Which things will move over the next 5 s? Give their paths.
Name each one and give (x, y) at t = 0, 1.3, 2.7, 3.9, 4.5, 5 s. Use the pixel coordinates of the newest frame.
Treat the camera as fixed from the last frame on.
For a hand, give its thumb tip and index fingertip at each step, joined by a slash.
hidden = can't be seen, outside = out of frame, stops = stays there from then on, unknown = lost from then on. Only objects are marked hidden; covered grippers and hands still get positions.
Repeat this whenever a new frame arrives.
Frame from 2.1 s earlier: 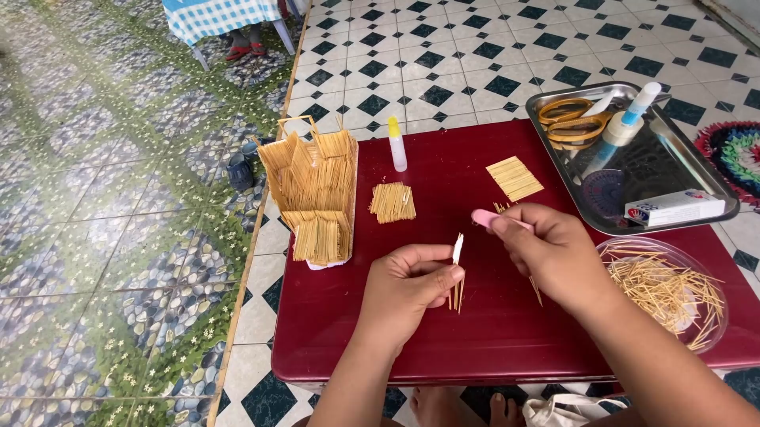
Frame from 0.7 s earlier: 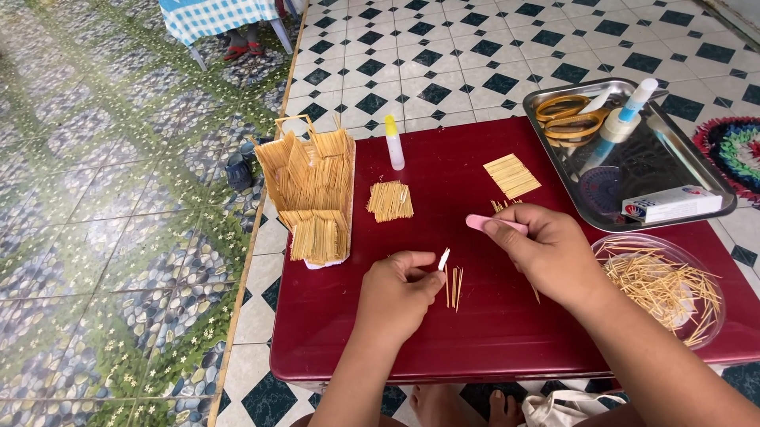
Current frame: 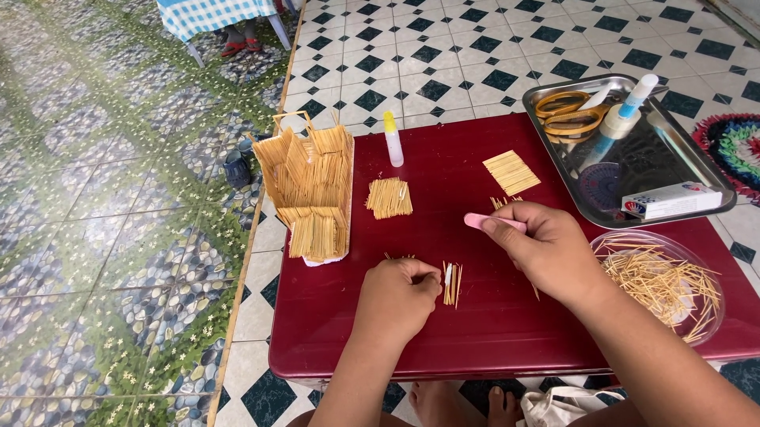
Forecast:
pink nail file: (494, 223) (492, 223) (474, 241) (498, 213) (489, 224) (462, 262)
wooden toothpick: hidden hidden (453, 260) (445, 253) (439, 260) (425, 239)
left hand: (431, 281)/(438, 276) (402, 280)/(399, 276) (455, 270)/(455, 267) (446, 271)/(448, 268) (434, 283)/(439, 277) (432, 243)/(439, 242)
right hand: (488, 224)/(482, 234) (486, 225)/(482, 236) (468, 241)/(463, 255) (491, 214)/(487, 223) (488, 229)/(479, 231) (464, 270)/(454, 266)

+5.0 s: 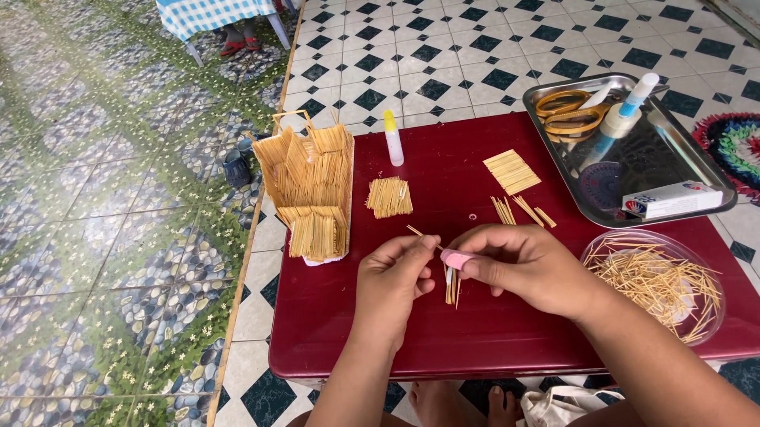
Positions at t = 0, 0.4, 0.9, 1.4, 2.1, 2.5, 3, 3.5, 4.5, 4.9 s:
pink nail file: (463, 261) (470, 232) (468, 239) (487, 227) (483, 233) (492, 225) (499, 218) (506, 215) (495, 265) (490, 269)
white-tipped toothpick strip: (449, 283) (449, 283) (449, 283) (449, 283) (449, 283) (449, 283) (456, 272) (482, 291) stops
wooden toothpick: (425, 238) (454, 260) (442, 248) (446, 244) (442, 256) (436, 271) (437, 268) hidden hidden hidden
left hand: (433, 242)/(440, 242) (450, 265)/(452, 260) (445, 254)/(447, 246) (449, 258)/(449, 251) (439, 267)/(444, 268) (448, 292)/(438, 295) (458, 288)/(448, 308) (469, 293)/(449, 284) (451, 299)/(458, 288) (454, 295)/(458, 286)
right hand: (465, 269)/(454, 265) (476, 243)/(465, 234) (474, 246)/(469, 243) (490, 234)/(484, 233) (483, 241)/(478, 237) (486, 233)/(483, 229) (489, 222)/(493, 229) (489, 217)/(498, 227) (493, 286)/(491, 270) (490, 288)/(481, 273)

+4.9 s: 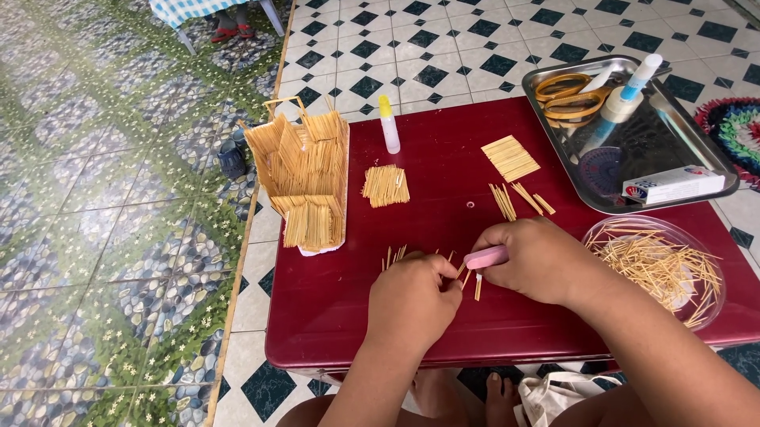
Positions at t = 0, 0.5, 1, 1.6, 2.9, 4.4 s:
pink nail file: (487, 257) (489, 248) (487, 251) (497, 256) (498, 232) (486, 229)
left hand: (451, 285)/(454, 276) (458, 302)/(447, 316) (436, 274)/(420, 279) (434, 282)/(442, 280) (405, 272)/(393, 267) (409, 237)/(412, 240)
right hand: (487, 277)/(478, 261) (488, 264)/(477, 253) (489, 268)/(479, 257) (496, 276)/(492, 266) (494, 247)/(485, 231) (485, 245)/(474, 232)

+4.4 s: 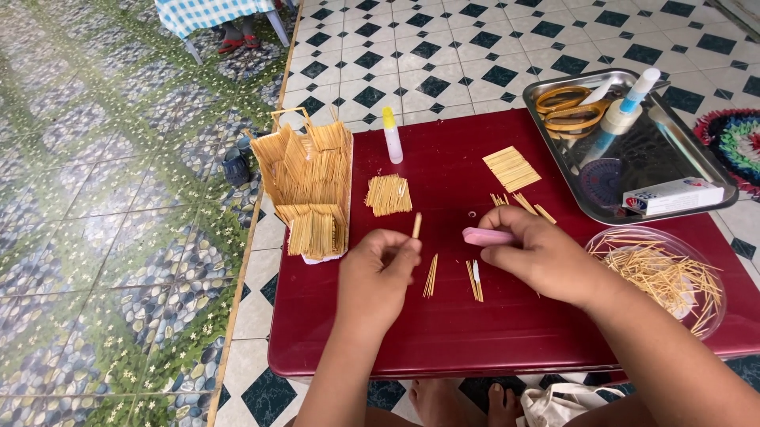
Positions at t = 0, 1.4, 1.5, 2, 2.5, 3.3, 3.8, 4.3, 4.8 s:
pink nail file: (489, 237) (489, 214) (491, 216) (491, 222) (474, 244) (488, 218) (474, 244) (471, 249) (470, 249)
wooden toothpick: (416, 230) (449, 243) (449, 242) (449, 240) (452, 238) (450, 242) (443, 247) (435, 252) (457, 243)
left hand: (413, 244)/(416, 247) (442, 255)/(455, 256) (441, 254)/(453, 254) (447, 254)/(449, 251) (449, 256)/(451, 255) (448, 260)/(445, 255) (443, 256)/(445, 253) (436, 244)/(441, 248) (462, 264)/(460, 259)
right hand: (488, 253)/(478, 240) (488, 215)/(483, 218) (490, 218)/(484, 223) (488, 225)/(484, 229) (472, 249)/(467, 250) (485, 224)/(479, 223) (468, 251)/(463, 250) (468, 257)/(463, 258) (469, 253)/(467, 267)

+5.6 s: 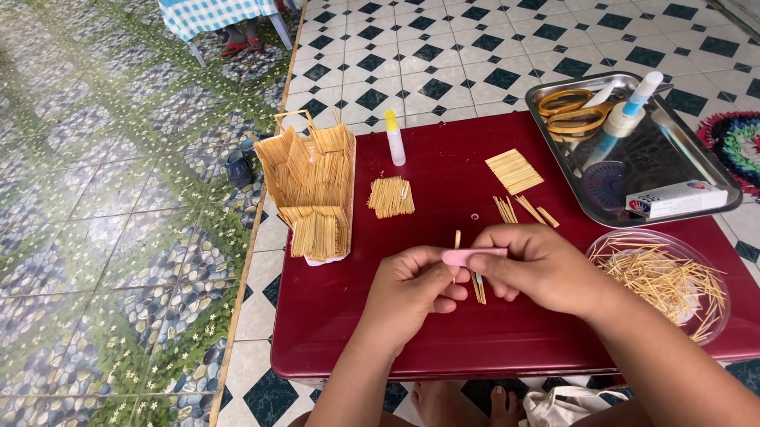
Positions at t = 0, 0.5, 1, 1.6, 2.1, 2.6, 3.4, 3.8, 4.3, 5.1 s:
pink nail file: (474, 256) (481, 231) (495, 216) (499, 215) (496, 217) (495, 218) (494, 219) (493, 220) (494, 220) (492, 229)
wooden toothpick: (457, 247) (452, 251) (427, 267) hidden hidden hidden hidden hidden hidden hidden
left hand: (456, 264)/(463, 262) (451, 264)/(456, 261) (423, 281)/(420, 273) (385, 269)/(383, 271) (422, 281)/(414, 279) (426, 285)/(423, 288) (394, 273)/(390, 271) (385, 283)/(383, 289) (381, 291)/(384, 292) (455, 265)/(457, 255)
right hand: (469, 262)/(470, 274) (480, 236)/(482, 251) (494, 222)/(497, 241) (497, 219)/(499, 237) (495, 222)/(498, 239) (493, 224)/(496, 241) (492, 224)/(494, 240) (492, 224)/(495, 240) (492, 225)/(494, 241) (489, 236)/(474, 240)

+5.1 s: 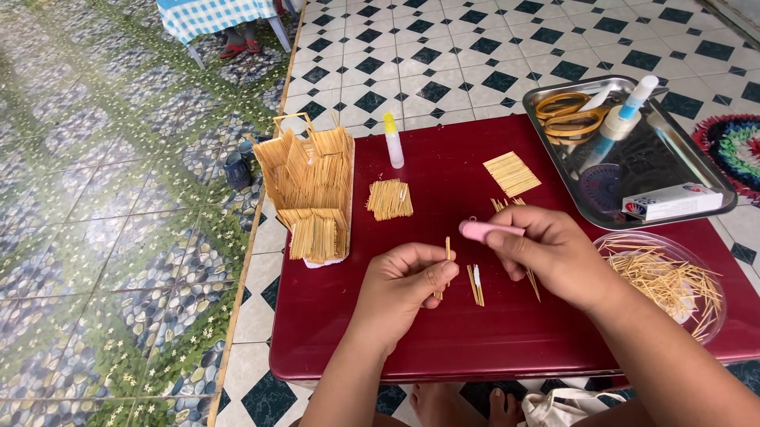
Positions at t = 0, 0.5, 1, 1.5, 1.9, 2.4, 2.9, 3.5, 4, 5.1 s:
pink nail file: (490, 231) (491, 226) (471, 249) (489, 220) (473, 243) (470, 240) (473, 241) (475, 234) (511, 196) (513, 197)
wooden toothpick: (448, 256) (448, 256) (448, 262) (445, 263) (423, 247) (450, 261) (441, 255) (440, 249) (451, 245) (459, 267)
left hand: (454, 267)/(456, 256) (458, 265)/(454, 261) (452, 264)/(456, 263) (447, 264)/(454, 260) (429, 248)/(426, 244) (456, 272)/(453, 266) (444, 257)/(448, 260) (439, 255)/(446, 255) (450, 260)/(454, 256) (457, 287)/(458, 277)
right hand: (487, 237)/(473, 242) (489, 234)/(482, 238) (468, 256)/(467, 261) (489, 229)/(486, 243) (469, 248)/(469, 260) (465, 245)/(468, 257) (463, 246)/(462, 246) (471, 248)/(461, 233) (507, 211)/(504, 207) (507, 212)/(506, 204)

